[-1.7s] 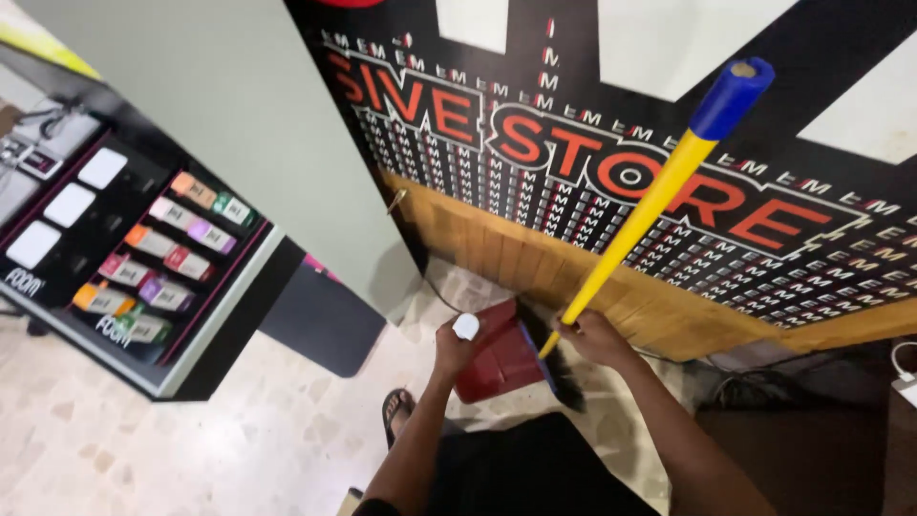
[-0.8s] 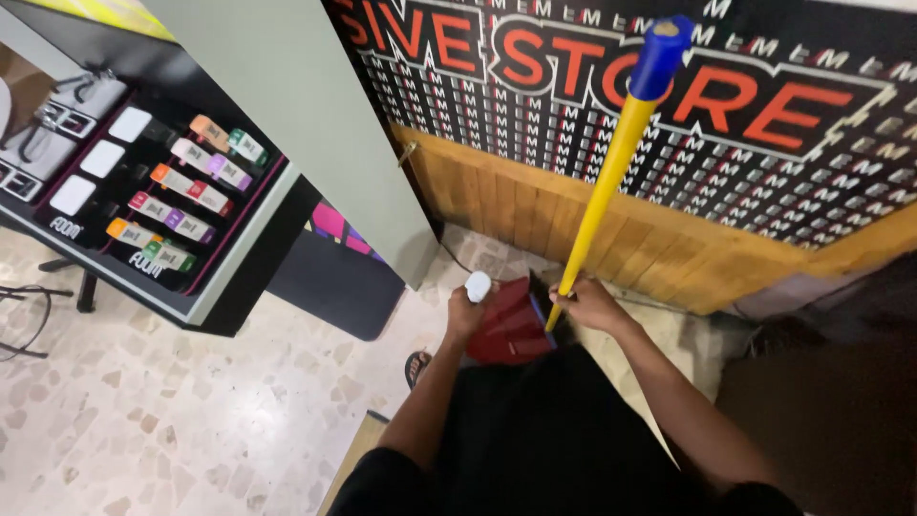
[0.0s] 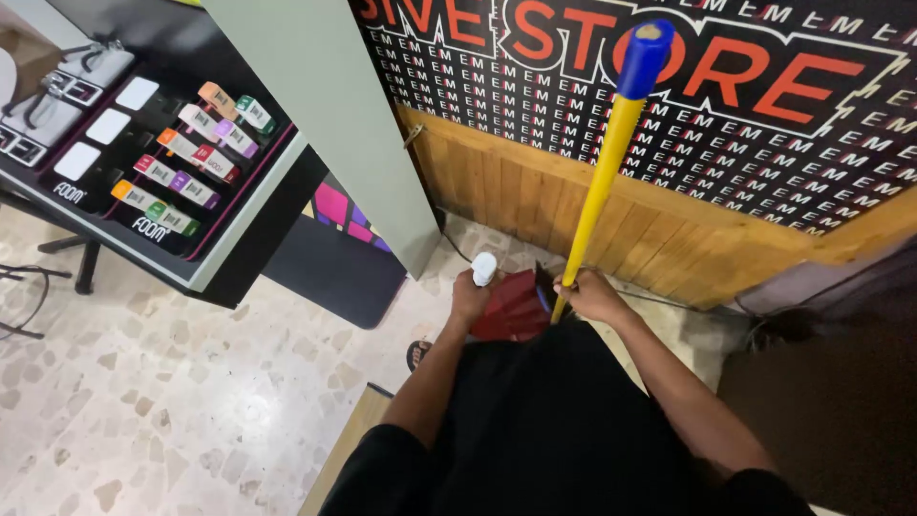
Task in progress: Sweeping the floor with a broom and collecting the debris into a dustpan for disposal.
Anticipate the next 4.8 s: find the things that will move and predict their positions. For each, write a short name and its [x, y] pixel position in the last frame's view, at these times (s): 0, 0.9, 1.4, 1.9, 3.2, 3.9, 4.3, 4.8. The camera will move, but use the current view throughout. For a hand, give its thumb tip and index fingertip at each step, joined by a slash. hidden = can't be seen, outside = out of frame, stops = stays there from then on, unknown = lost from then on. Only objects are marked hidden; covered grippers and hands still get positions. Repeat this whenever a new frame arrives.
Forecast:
yellow-handled broom with black bristles: [573, 265] [614, 229] [607, 218] [614, 221] [615, 207] [577, 205] [499, 195] [420, 196]
red dustpan with long white handle: [510, 307] [532, 285] [529, 255] [534, 263] [530, 254] [498, 225] [424, 230] [352, 239]
left hand: [501, 275]/[493, 275] [520, 231]/[512, 230] [518, 205]/[511, 207] [519, 207]/[510, 212] [512, 213]/[508, 213] [482, 204]/[477, 203] [402, 228]/[404, 226] [344, 245]/[342, 246]
right hand: [556, 289]/[557, 284] [597, 243]/[602, 244] [593, 229]/[596, 229] [594, 236]/[597, 233] [595, 228]/[597, 228] [558, 220]/[562, 220] [487, 215]/[490, 212] [410, 216]/[411, 213]

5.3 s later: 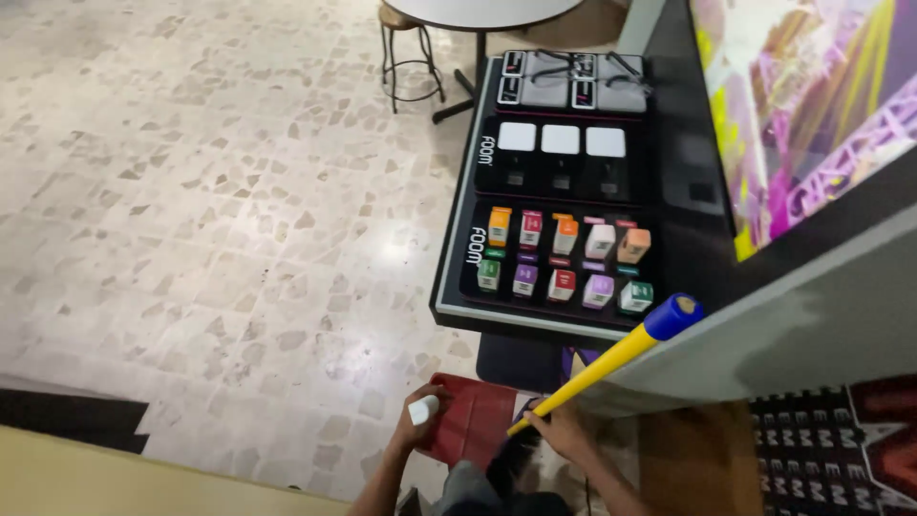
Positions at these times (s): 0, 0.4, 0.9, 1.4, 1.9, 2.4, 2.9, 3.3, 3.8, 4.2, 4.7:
yellow-handled broom with black bristles: [552, 401] [464, 344] [367, 260] [301, 193] [176, 149] [46, 131] outside outside outside outside outside
red dustpan with long white handle: [467, 420] [401, 379] [302, 328] [222, 278] [141, 251] [17, 229] outside outside outside outside outside
left hand: [443, 401]/[446, 391] [373, 378]/[370, 373] [281, 321]/[279, 322] [183, 282]/[184, 283] [83, 263]/[95, 279] outside outside outside outside outside outside
right hand: [525, 411]/[531, 404] [443, 358]/[449, 355] [350, 271]/[360, 269] [289, 196]/[297, 200] [165, 154]/[174, 155] [28, 133]/[37, 131] outside outside outside outside outside

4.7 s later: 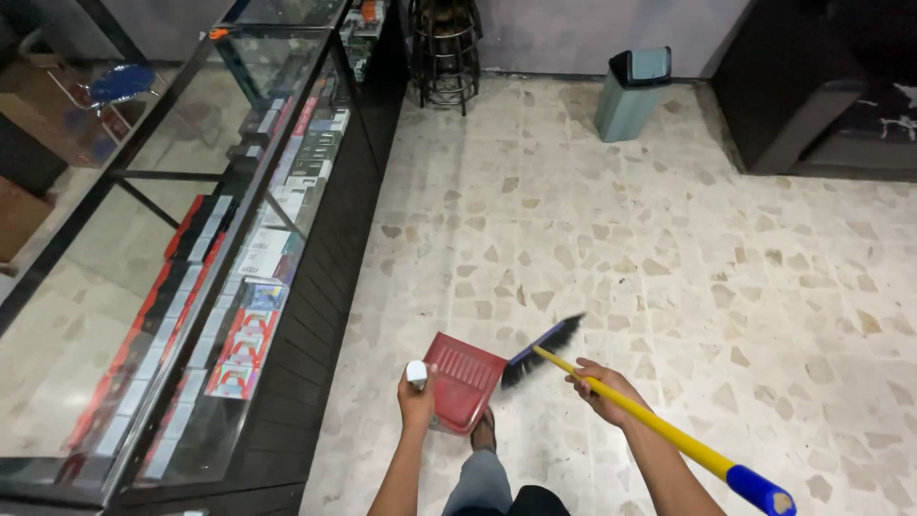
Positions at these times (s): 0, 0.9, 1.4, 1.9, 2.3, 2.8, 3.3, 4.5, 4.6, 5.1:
yellow-handled broom with black bristles: [587, 381] [567, 129] [558, 93] [542, 50] [535, 35] [532, 47] [518, 63] [489, 69] [498, 74] [477, 51]
red dustpan with long white handle: [458, 383] [490, 152] [495, 95] [489, 83] [478, 75] [480, 81] [478, 94] [466, 92] stops
left hand: [434, 368]/[428, 369] [477, 146]/[474, 143] [487, 97]/[485, 95] [483, 87]/[478, 88] [480, 84]/[475, 86] [483, 88]/[475, 92] [485, 101]/[475, 104] [480, 98]/[471, 100] [479, 98]/[471, 100] [479, 109]/[474, 115]
right hand: [580, 372]/[578, 361] [562, 122]/[558, 127] [566, 99]/[567, 104] [548, 53]/[546, 57] [543, 39]/[544, 42] [539, 61]/[543, 62] [553, 55]/[553, 61] [524, 59]/[515, 65] [535, 54]/[525, 64] [511, 34]/[505, 43]

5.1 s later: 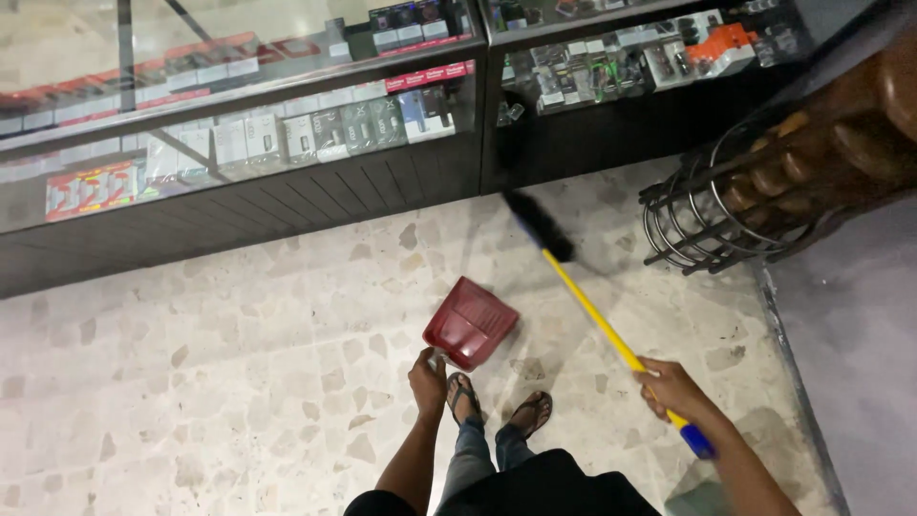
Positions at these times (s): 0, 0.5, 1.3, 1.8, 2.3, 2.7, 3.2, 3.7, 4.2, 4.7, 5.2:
yellow-handled broom with black bristles: [590, 310] [533, 308] [513, 284] [452, 338] [500, 273] [444, 302] [420, 335] [352, 335] [277, 405] [339, 322] [280, 342]
red dustpan with long white handle: [470, 324] [421, 328] [386, 313] [361, 325] [370, 330] [349, 334] [297, 362] [218, 397] [214, 401] [179, 400] [131, 418]
left hand: [439, 356]/[433, 348] [412, 358]/[406, 348] [374, 350]/[364, 338] [376, 336]/[359, 326] [364, 352]/[349, 344] [342, 365]/[328, 355] [276, 395]/[264, 388] [210, 426]/[198, 417] [207, 427]/[193, 415] [160, 436]/[148, 427] [117, 456]/[105, 443]
right hand: [634, 376]/[632, 360] [558, 363]/[559, 358] [550, 333]/[553, 334] [510, 382]/[510, 371] [572, 307]/[572, 296] [491, 338]/[493, 336] [494, 374]/[493, 365] [381, 375]/[381, 378] [334, 436]/[346, 423] [367, 344]/[375, 347] [301, 377]/[311, 381]

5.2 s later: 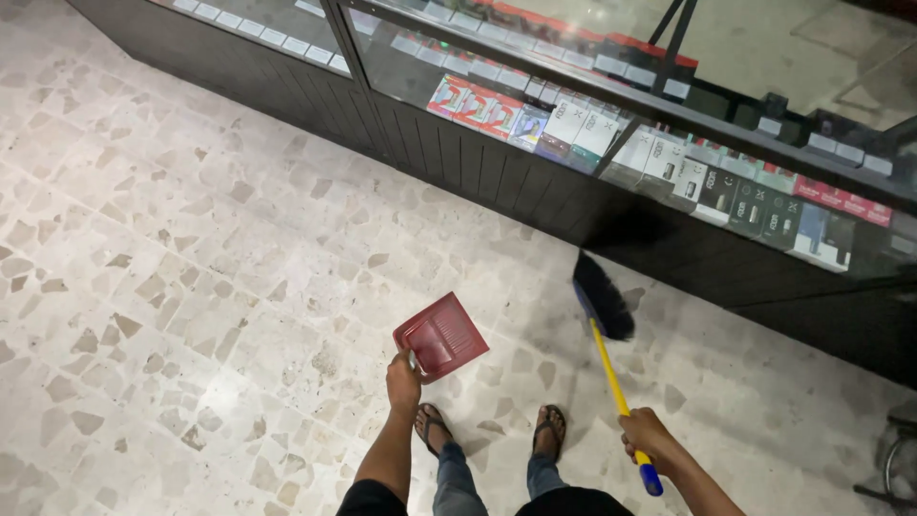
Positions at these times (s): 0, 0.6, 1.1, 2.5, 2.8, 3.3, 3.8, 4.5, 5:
yellow-handled broom with black bristles: [608, 365] [515, 372] [565, 335] [450, 288] [393, 267] [370, 231] [379, 235] [278, 264] [279, 258]
red dustpan with long white handle: [440, 337] [400, 318] [405, 277] [359, 249] [347, 239] [282, 207] [223, 215] [218, 209] [229, 203]
left hand: [413, 363]/[409, 344] [381, 338]/[379, 320] [386, 295]/[387, 276] [327, 262]/[327, 235] [318, 248]/[316, 233] [221, 239]/[216, 225] [198, 225]/[196, 210] [212, 224]/[206, 207] [212, 226]/[205, 215]
right hand: [620, 415]/[624, 425] [589, 466]/[584, 465] [585, 367]/[585, 376] [469, 323]/[471, 328] [428, 309]/[430, 312] [427, 287]/[442, 291] [384, 267]/[402, 269] [287, 294]/[307, 286] [290, 285]/[307, 286]

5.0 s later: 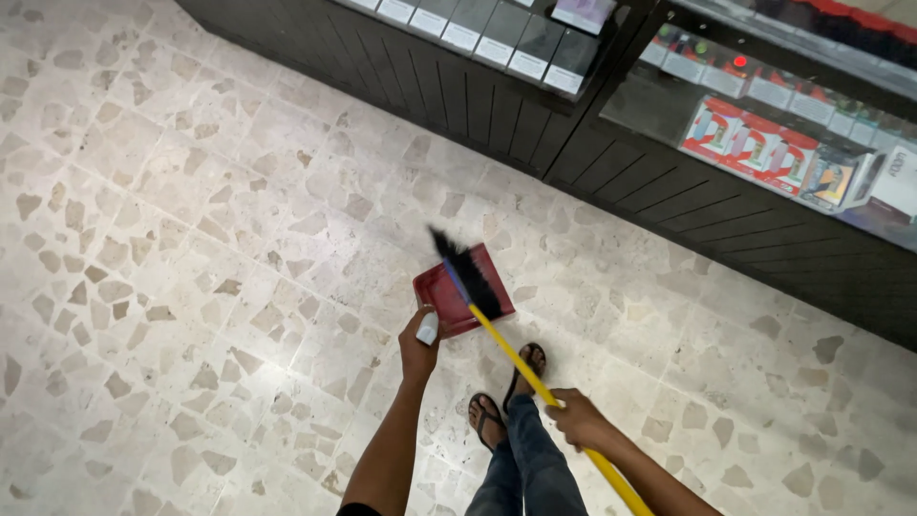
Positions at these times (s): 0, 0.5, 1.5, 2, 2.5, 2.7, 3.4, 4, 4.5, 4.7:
yellow-handled broom with black bristles: [513, 355] [657, 332] [583, 320] [458, 286] [526, 295] [572, 301] [362, 264] [503, 279] [326, 246] [351, 241]
red dustpan with long white handle: [458, 292] [431, 247] [377, 217] [386, 215] [373, 214] [348, 200] [295, 179] [285, 165] stops
left hand: [442, 324]/[431, 308] [384, 279]/[373, 265] [345, 229]/[341, 219] [355, 224]/[353, 216] [327, 223]/[324, 217] [299, 210]/[295, 205] [264, 187]/[263, 177] [247, 175]/[246, 169] [258, 182]/[255, 172] [258, 182]/[256, 174]
right hand: [549, 406]/[553, 394] [667, 381]/[680, 371] [591, 406]/[606, 378] [465, 339]/[478, 323] [543, 376]/[557, 360] [574, 371]/[591, 358] [373, 344]/[391, 324] [493, 318]/[509, 314] [333, 297]/[351, 280] [359, 313]/[379, 292]

